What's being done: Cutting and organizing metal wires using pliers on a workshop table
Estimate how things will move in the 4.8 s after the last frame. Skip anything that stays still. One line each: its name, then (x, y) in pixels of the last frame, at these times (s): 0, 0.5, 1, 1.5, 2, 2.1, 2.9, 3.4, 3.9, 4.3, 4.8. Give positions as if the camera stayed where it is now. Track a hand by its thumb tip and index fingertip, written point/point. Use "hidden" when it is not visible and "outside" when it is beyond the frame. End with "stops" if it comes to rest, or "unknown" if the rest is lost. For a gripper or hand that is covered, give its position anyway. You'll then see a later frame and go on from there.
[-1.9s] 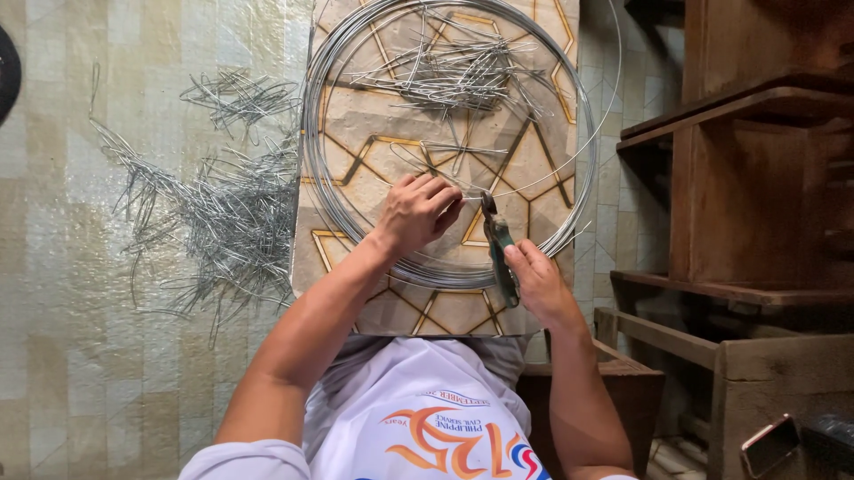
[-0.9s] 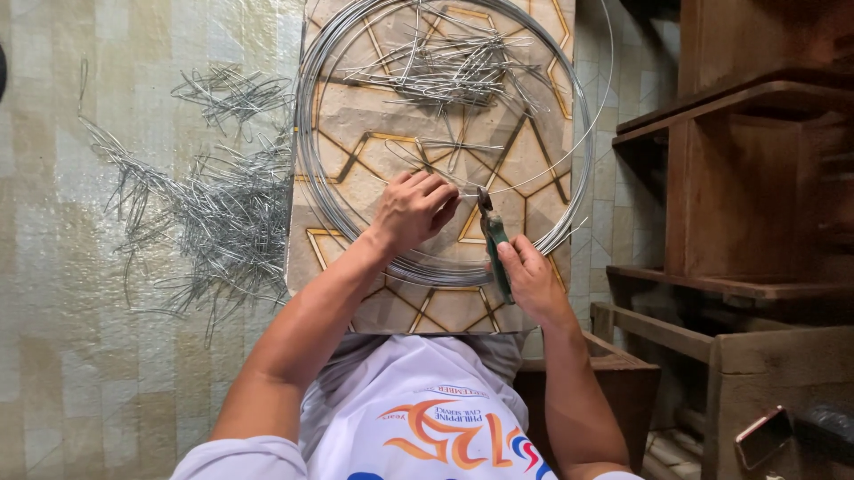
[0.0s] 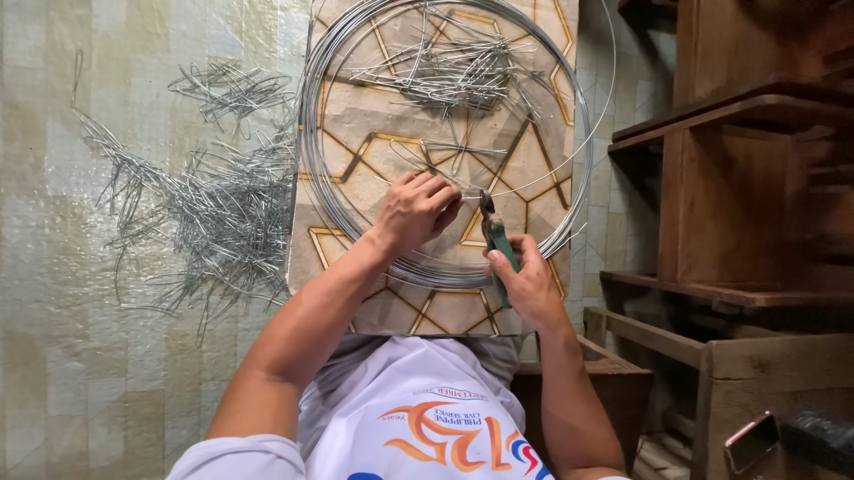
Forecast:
green-handled cutting pliers: (495, 236) (497, 235) (502, 237) (506, 238) (513, 250) (514, 253) (499, 275) (496, 277) (498, 272) stops
coil of silver wire with a loose end: (446, 139) (447, 139) (448, 139) (453, 141) (462, 156) (465, 155) (462, 154) (456, 148) stops
left hand: (458, 199)/(458, 196) (461, 200)/(460, 198) (461, 200)/(461, 200) (466, 207)/(467, 201) (473, 217)/(474, 212) (474, 221)/(475, 217) (511, 232)/(498, 237) (516, 234)/(507, 238) (513, 233)/(510, 233) (515, 228)/(508, 229) (513, 226)/(503, 228)
right hand: (493, 252)/(498, 243) (493, 252)/(489, 242) (494, 255)/(497, 240) (501, 258)/(510, 234) (489, 277)/(518, 259) (491, 281)/(515, 261) (485, 302)/(504, 307) (484, 298)/(497, 296) (484, 293)/(497, 291) stops

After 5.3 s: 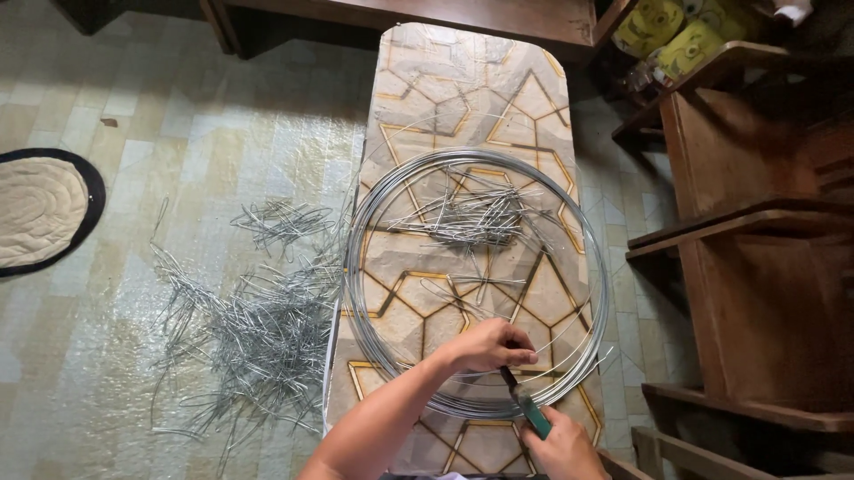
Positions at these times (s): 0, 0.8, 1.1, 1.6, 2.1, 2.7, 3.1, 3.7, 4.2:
green-handled cutting pliers: (524, 403) (524, 403) (525, 404) (534, 417) (530, 410) (525, 419) stops
short cut piece of silver wire: hidden hidden hidden hidden (445, 382) (439, 385) (436, 387) (416, 327) (405, 339)
left hand: (536, 360)/(529, 361) (535, 362)/(531, 363) (536, 360)/(531, 361) (533, 353)/(518, 361) (532, 349)/(531, 354) (506, 350)/(503, 342) (422, 379)/(423, 369) (391, 344)/(393, 338) (364, 352)/(371, 352)
right hand: (525, 428)/(529, 422) (518, 423)/(528, 423) (520, 424)/(530, 428) (531, 444)/(553, 437) (529, 429)/(550, 395) (544, 333)/(542, 323) stops

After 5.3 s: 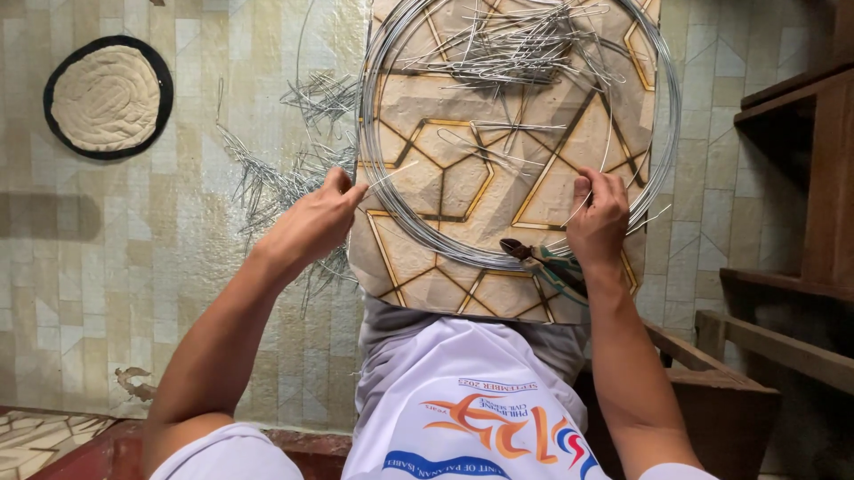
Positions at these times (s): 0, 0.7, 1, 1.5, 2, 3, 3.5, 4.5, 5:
short cut piece of silver wire: (380, 179) (373, 166) (483, 160) (493, 180) (493, 180) (488, 163) (490, 160) (492, 93) (507, 127)
short looped wire piece: (490, 151) (490, 151) (490, 151) (490, 151) (490, 151) (493, 154) (492, 155) (493, 91) (510, 128)
left hand: (348, 218)/(356, 209) (345, 183)/(364, 175) (463, 168)/(465, 158) (436, 133)/(438, 116) (455, 161)/(442, 116) (438, 148)/(445, 136) (438, 144)/(444, 134) (450, 104)/(460, 92) (458, 127)/(457, 131)

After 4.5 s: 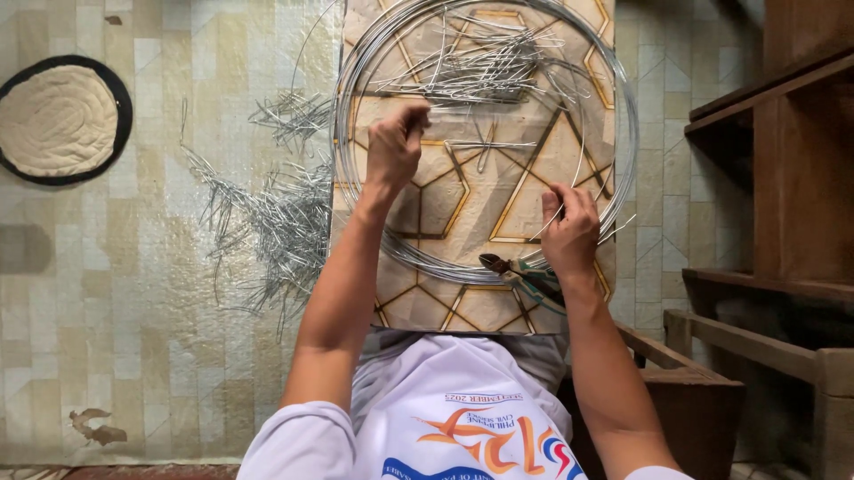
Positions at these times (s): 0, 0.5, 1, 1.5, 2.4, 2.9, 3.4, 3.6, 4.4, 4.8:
short cut piece of silver wire: (460, 113) (476, 145) (463, 97) (437, 177) (457, 193) (455, 195) (457, 189) (457, 187) (457, 170) (458, 166)
short looped wire piece: (462, 111) (480, 145) (468, 97) hidden hidden hidden hidden hidden hidden hidden
small bunch of short wire pieces: (487, 147) (487, 148) (472, 101) stops
left hand: (421, 124)/(429, 113) (429, 146)/(429, 150) (417, 105)/(418, 103) (391, 167)/(395, 165) (433, 155)/(433, 153) (428, 154)/(433, 150) stops
right hand: (549, 193)/(552, 186) (549, 193)/(553, 188) (549, 191)/(553, 185) (599, 196)/(598, 171) (509, 211)/(514, 200) (497, 239)/(510, 223) (491, 216)/(506, 214) stops

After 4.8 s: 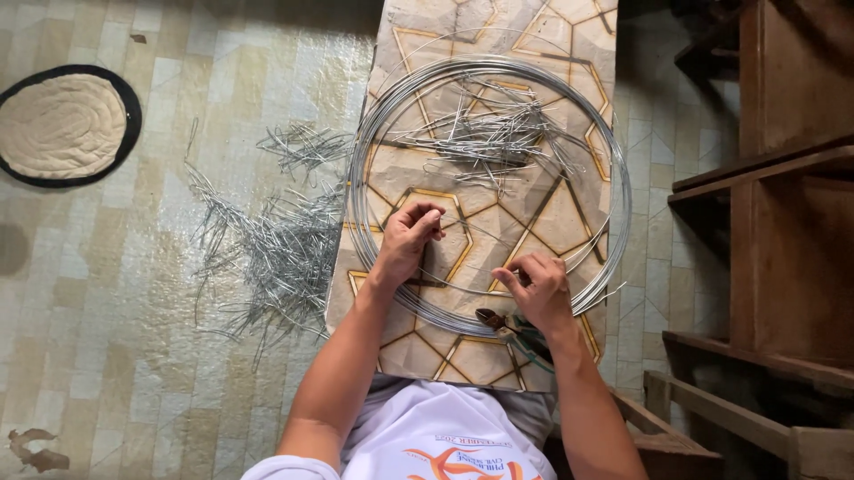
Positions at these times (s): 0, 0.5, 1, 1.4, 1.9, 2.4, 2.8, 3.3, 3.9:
short cut piece of silver wire: (466, 227) (470, 225) (471, 222) (472, 222) (472, 222) (471, 222) (471, 222) (473, 222) (480, 244)
left hand: (437, 211)/(442, 207) (438, 214)/(443, 207) (439, 217)/(438, 209) (439, 216)/(438, 209) (439, 215)/(438, 208) (438, 216)/(438, 209) (437, 215)/(437, 208) (437, 216)/(438, 207) (456, 245)/(462, 232)
right hand: (491, 272)/(506, 272) (490, 273)/(506, 273) (489, 274)/(506, 274) (495, 273)/(517, 278) (498, 274)/(517, 280) (497, 275)/(517, 280) (497, 274)/(517, 279) (497, 273)/(516, 279) (508, 274)/(525, 272)

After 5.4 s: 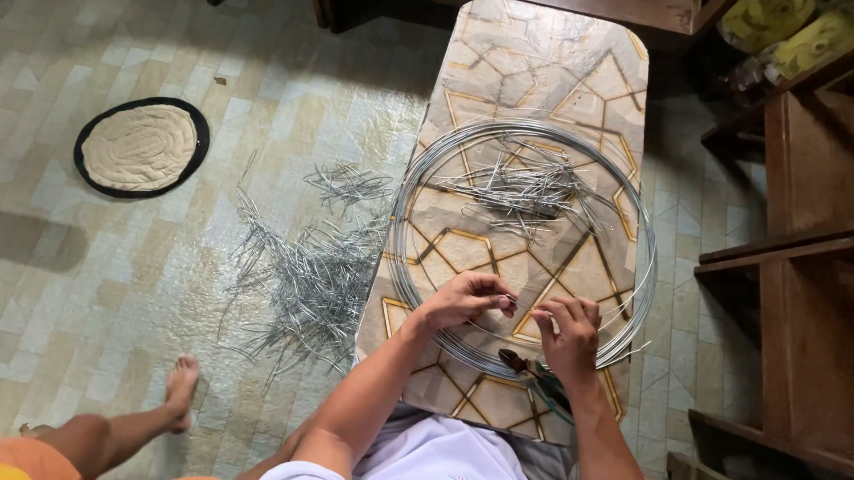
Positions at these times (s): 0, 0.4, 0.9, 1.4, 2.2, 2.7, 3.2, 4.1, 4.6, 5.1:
left hand: (511, 305)/(518, 300) (511, 304)/(520, 300) (514, 308)/(518, 303) (515, 306)/(516, 300) (517, 309)/(517, 302) (518, 309)/(518, 304) (513, 307)/(516, 302) (513, 305)/(520, 300) (508, 295)/(517, 289) (505, 286)/(511, 281)

